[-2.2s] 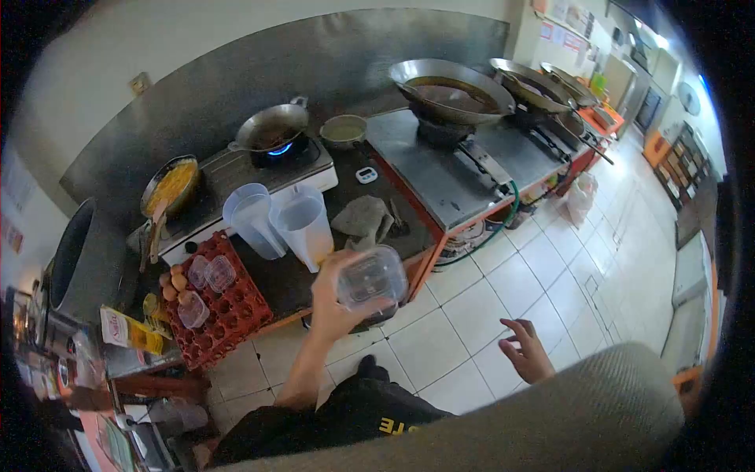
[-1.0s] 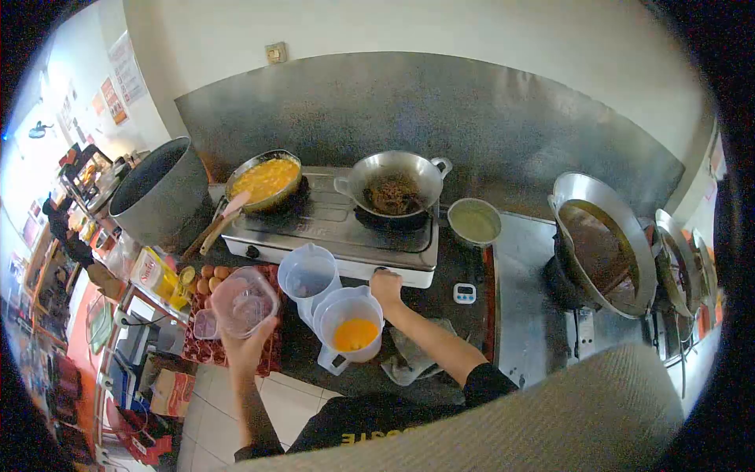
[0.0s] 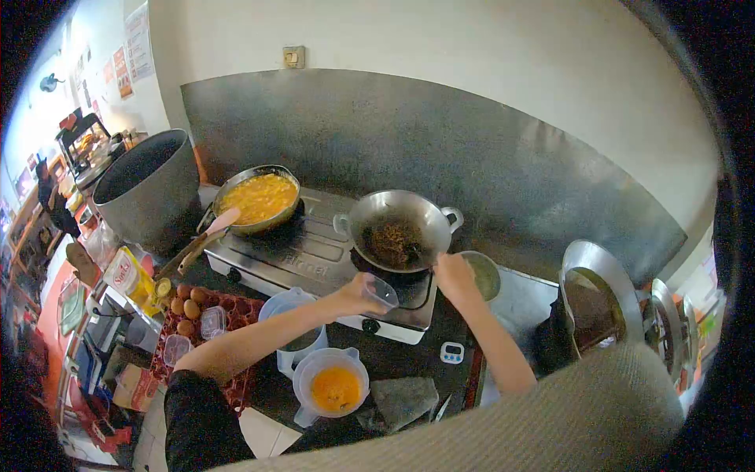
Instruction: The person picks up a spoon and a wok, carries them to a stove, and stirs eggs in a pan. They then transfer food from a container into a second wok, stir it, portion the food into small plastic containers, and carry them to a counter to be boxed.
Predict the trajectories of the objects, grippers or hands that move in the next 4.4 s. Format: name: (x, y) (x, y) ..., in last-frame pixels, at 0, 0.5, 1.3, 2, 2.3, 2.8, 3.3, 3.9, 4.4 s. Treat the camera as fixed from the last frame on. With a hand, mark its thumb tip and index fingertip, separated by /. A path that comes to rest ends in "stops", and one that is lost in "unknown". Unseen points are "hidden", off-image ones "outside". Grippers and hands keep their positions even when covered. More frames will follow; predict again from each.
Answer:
small clear plastic container: (380, 293) (376, 291) (376, 295) (373, 287) (375, 285) (376, 285) (376, 284) (374, 275) (376, 275)
long-handled dark spoon: (427, 262) (413, 246) (414, 233) (422, 245) (425, 255) (435, 244) (433, 226) (416, 255) (417, 257)
left hand: (383, 312)/(381, 284) (386, 301)/(385, 292) (383, 307)/(381, 297) (378, 302)/(363, 278) (376, 298)/(361, 276) (379, 297)/(362, 275) (376, 296)/(363, 274) (378, 286)/(364, 266) (380, 286)/(367, 264)
right hand: (430, 267)/(443, 265) (431, 246)/(433, 246) (428, 242)/(425, 237) (442, 253)/(439, 247) (445, 255)/(445, 252) (448, 241)/(453, 230) (442, 233)/(447, 232) (433, 257)/(428, 255) (442, 258)/(439, 251)

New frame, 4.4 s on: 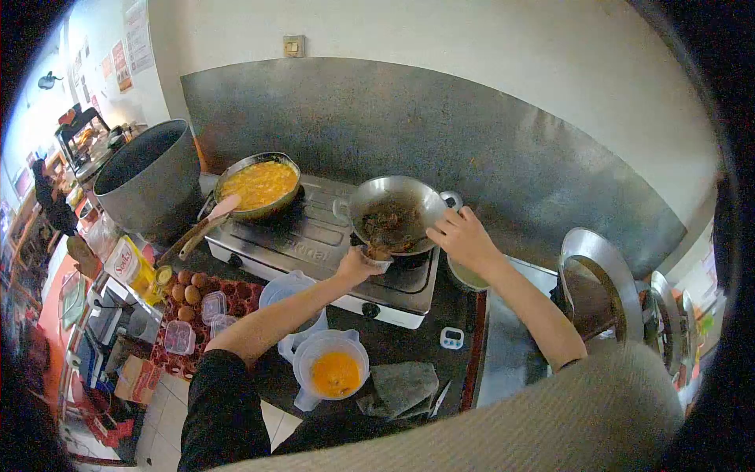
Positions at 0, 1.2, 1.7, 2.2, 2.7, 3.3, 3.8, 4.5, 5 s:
small clear plastic container: (376, 260) (380, 262) (379, 264) (417, 340) (437, 360) (420, 349) stops
small clear plastic container: (179, 337) (179, 337) (179, 337) (179, 337) (179, 337) (179, 337) (179, 338) (234, 253) (376, 278)
long-handled dark spoon: (416, 238) (420, 245) (426, 240) (497, 303) (510, 378) (501, 363) (460, 335) (411, 223) (424, 215)
left hand: (380, 270)/(367, 249) (387, 274)/(373, 256) (383, 278)/(384, 261) (418, 374)/(404, 318) (440, 374)/(429, 349) (428, 420)/(424, 400) (200, 349)/(164, 336) (249, 284)/(219, 247) (381, 295)/(372, 269)
right hand: (441, 240)/(438, 233) (441, 249)/(440, 243) (453, 250)/(450, 242) (519, 336)/(517, 331) (516, 411)/(514, 406) (513, 392)/(510, 387) (479, 367)/(477, 359) (421, 224)/(417, 222) (438, 215)/(438, 215)

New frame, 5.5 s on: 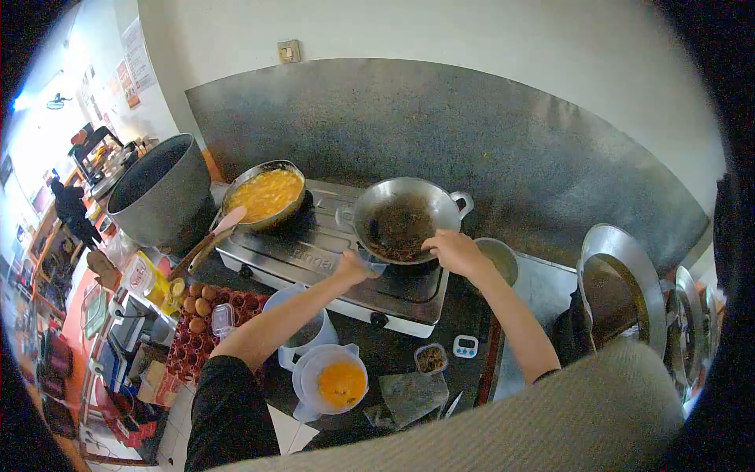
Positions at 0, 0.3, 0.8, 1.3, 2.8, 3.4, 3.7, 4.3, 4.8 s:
small clear plastic container: (372, 264) (371, 260) (375, 265) (376, 268) (380, 266) (377, 268) (368, 270) (440, 392) (470, 377)
long-handled dark spoon: (413, 249) (409, 253) (409, 257) (430, 231) (410, 255) (413, 264) (438, 274) (498, 312) (514, 339)
left hand: (377, 275)/(359, 257) (376, 271)/(351, 251) (382, 280)/(358, 256) (378, 278)/(363, 261) (385, 281)/(372, 263) (384, 284)/(374, 263) (375, 289)/(355, 262) (443, 411)/(435, 371) (463, 389)/(465, 362)
right hand: (435, 254)/(428, 249) (436, 258)/(427, 252) (442, 264)/(428, 254) (454, 239)/(449, 232) (441, 261)/(430, 253) (439, 270)/(434, 262) (465, 287)/(459, 276) (522, 334)/(519, 323) (537, 362)/(535, 352)

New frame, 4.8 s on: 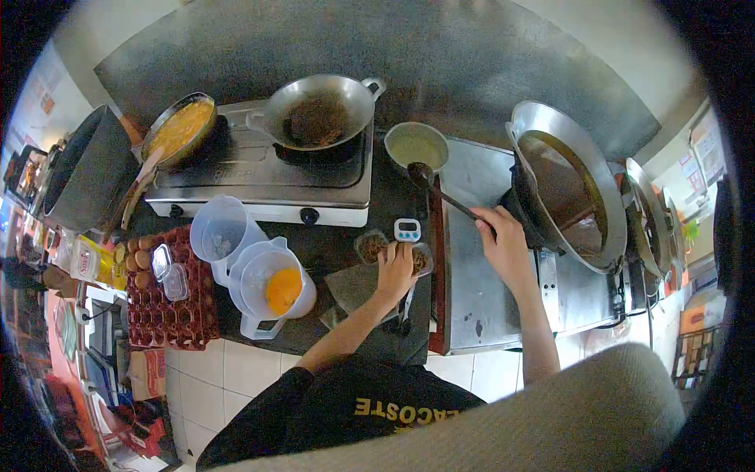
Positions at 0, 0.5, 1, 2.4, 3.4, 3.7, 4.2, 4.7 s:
small clear plastic container: (370, 247) (373, 247) (353, 235) (317, 165) stops
long-handled dark spoon: (449, 199) (397, 153) (354, 123) (350, 126) (350, 125) (341, 138) stops
left hand: (415, 275)/(410, 244) (380, 267)/(353, 235) (367, 241)/(337, 221) (335, 171)/(298, 165) (333, 173)/(297, 168) stops
right hand: (482, 222)/(477, 211) (433, 170)/(427, 161) (379, 115)/(368, 115) (384, 119)/(376, 116) (388, 128)/(379, 121) (374, 136)/(360, 131) stops

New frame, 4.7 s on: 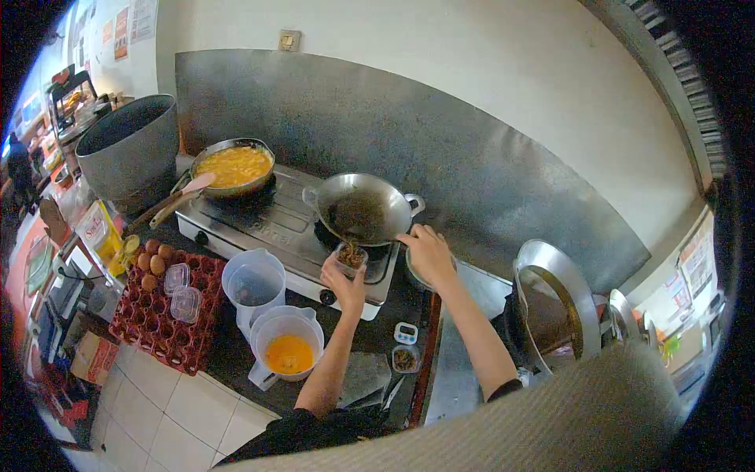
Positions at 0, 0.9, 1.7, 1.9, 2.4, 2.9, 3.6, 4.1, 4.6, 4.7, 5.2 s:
small clear plastic container: (350, 257) (361, 281) (379, 337) stops
small clear plastic container: (405, 359) (405, 359) (405, 359) (405, 359) (409, 359) (370, 297) (343, 261) (336, 259) stops
long-handled dark spoon: (382, 242) (403, 279) (440, 362) (447, 361) (407, 239) (366, 223) (371, 219) (387, 223) (382, 221) (369, 226) (393, 210)
left hand: (363, 269)/(335, 254) (373, 298)/(344, 277) (381, 351)/(372, 326) (392, 364)/(387, 332) (400, 372)/(408, 344) (379, 309)/(355, 282) (359, 270)/(325, 254) (351, 269)/(317, 254) stops
right hand: (412, 246)/(401, 238) (435, 295)/(428, 283) (452, 384)/(453, 375) (456, 386)/(457, 377) (427, 258)/(424, 249) (382, 230)/(378, 226) (398, 212)/(391, 211) (408, 221)/(403, 220) (400, 225)/(394, 222) (391, 227)/(384, 224) (410, 212)/(401, 210)

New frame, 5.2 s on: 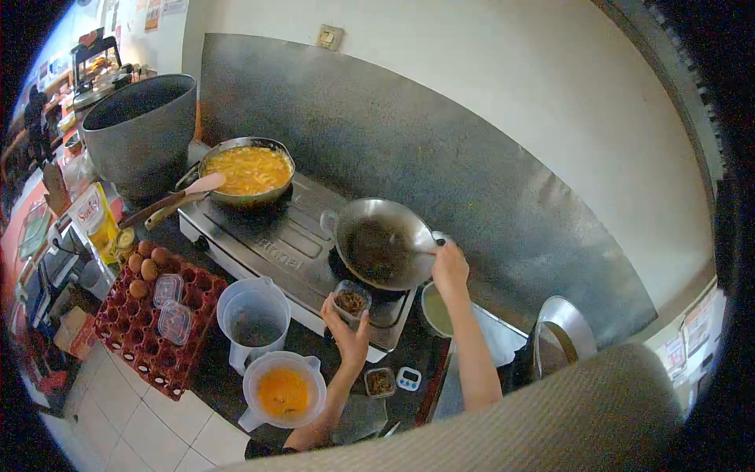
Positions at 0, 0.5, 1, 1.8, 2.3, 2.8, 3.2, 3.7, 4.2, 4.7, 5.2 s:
small clear plastic container: (350, 301) (353, 295) (354, 288) (346, 288) (349, 294) (372, 341) (365, 451) (255, 454) (191, 445) outside outside
long-handled dark spoon: (420, 251) (398, 272) (390, 286) (401, 270) (390, 295) (417, 289) hidden hidden hidden hidden hidden
clear plastic lid: (175, 322) (175, 322) (175, 322) (175, 322) (175, 322) (175, 322) (175, 322) (169, 324) (165, 360) outside (199, 467)
left hand: (365, 314)/(335, 295) (368, 308)/(338, 288) (367, 300)/(337, 281) (362, 299)/(329, 281) (365, 305)/(331, 288) (384, 354)/(361, 330) (361, 468)/(363, 433) (263, 470)/(246, 438) (205, 468)/(175, 422) outside outside/(178, 460)
right hand: (439, 257)/(429, 252) (420, 283)/(414, 279) (421, 295)/(411, 289) (424, 273)/(416, 266) (426, 307)/(415, 299) (433, 300)/(433, 286) (404, 391)/(402, 392) (177, 337)/(165, 318) (177, 387)/(140, 349) outside outside/(199, 464)

